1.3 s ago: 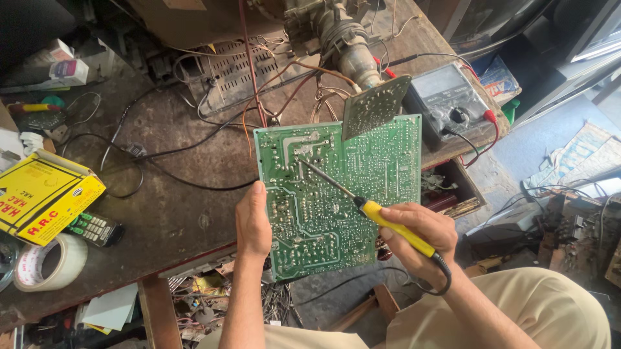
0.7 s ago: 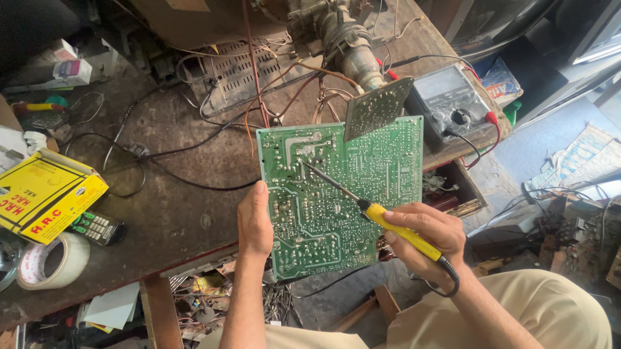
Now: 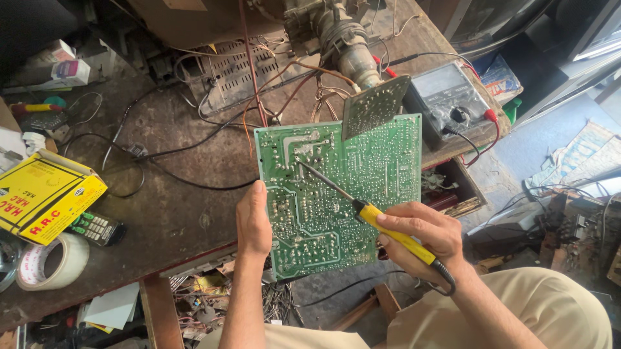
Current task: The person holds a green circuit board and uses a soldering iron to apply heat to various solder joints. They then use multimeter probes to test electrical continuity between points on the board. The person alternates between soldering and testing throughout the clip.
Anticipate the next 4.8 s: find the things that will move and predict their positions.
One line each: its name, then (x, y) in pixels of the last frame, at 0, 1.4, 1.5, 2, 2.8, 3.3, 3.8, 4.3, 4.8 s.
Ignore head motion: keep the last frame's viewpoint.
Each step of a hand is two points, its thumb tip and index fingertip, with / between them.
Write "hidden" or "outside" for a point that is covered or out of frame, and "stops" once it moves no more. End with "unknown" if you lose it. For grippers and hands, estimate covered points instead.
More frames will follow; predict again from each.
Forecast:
right hand: (386, 236)/(379, 217) (382, 236)/(375, 221) (382, 237)/(374, 220) (383, 238)/(375, 221) (382, 238)/(374, 222) (383, 239)/(371, 222) (389, 227)/(387, 209) (386, 225)/(381, 207) (396, 216)/(387, 201)

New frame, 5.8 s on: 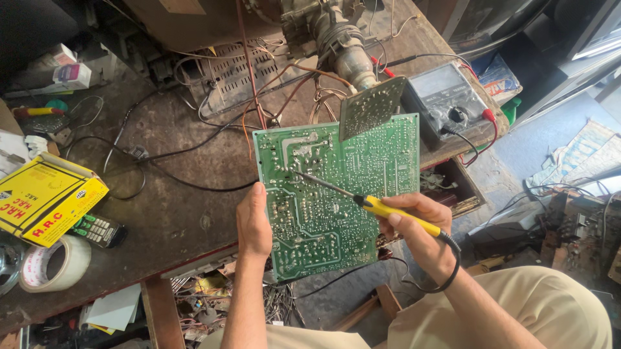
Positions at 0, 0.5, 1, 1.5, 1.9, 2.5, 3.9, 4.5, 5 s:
yellow-handled soldering iron: (376, 207) (369, 225) (371, 215) (371, 212) (371, 211) (371, 211) (376, 215) (382, 212) (381, 209)
right hand: (395, 216)/(386, 203) (381, 239)/(376, 221) (385, 229)/(380, 213) (387, 225)/(381, 211) (388, 225)/(381, 210) (387, 224)/(382, 209) (394, 227)/(387, 215) (399, 223)/(392, 209) (398, 220)/(391, 206)

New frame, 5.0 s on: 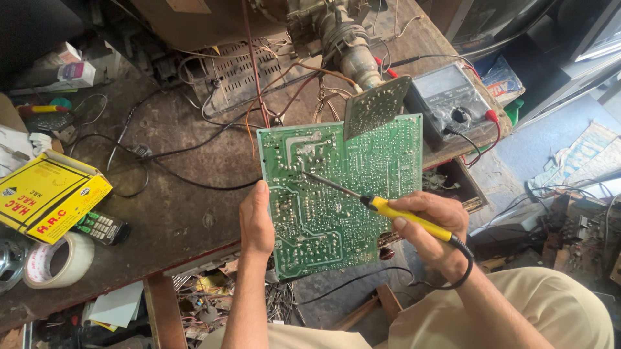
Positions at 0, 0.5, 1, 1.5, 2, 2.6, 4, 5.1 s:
yellow-handled soldering iron: (383, 207) (387, 201) (385, 196) (381, 205) (379, 210) (371, 222) (374, 219) (374, 213)
right hand: (400, 218)/(393, 204) (405, 212)/(398, 199) (404, 205)/(397, 193) (397, 225)/(391, 205) (396, 231)/(385, 210) (383, 237)/(372, 221) (389, 239)/(377, 219) (386, 236)/(374, 214)

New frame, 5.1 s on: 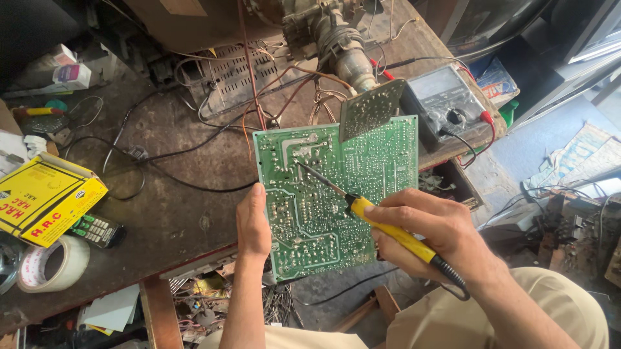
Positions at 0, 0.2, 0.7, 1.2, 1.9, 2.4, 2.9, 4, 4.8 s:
yellow-handled soldering iron: (371, 214) (393, 213) (372, 220) (363, 231) (358, 232) (359, 229) (356, 227) (365, 229) (365, 229)
right hand: (383, 238)/(371, 216) (402, 225)/(402, 208) (382, 236)/(381, 218) (371, 251)/(361, 231) (368, 252)/(360, 233) (371, 249)/(360, 231) (366, 248)/(357, 230) (375, 246)/(368, 228) (376, 247)/(367, 229)

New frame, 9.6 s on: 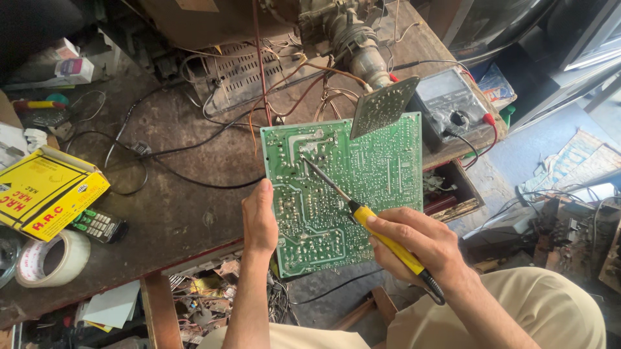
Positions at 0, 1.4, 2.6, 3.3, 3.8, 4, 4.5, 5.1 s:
yellow-handled soldering iron: (370, 220) (370, 220) (378, 211) (363, 225) (366, 224) (368, 224) (365, 221) (542, 233)
right hand: (379, 237)/(372, 220) (380, 233)/(379, 217) (388, 227)/(386, 209) (373, 244)/(365, 224) (377, 243)/(371, 222) (378, 242)/(373, 223) (373, 239)/(369, 219) (570, 272)/(559, 236)

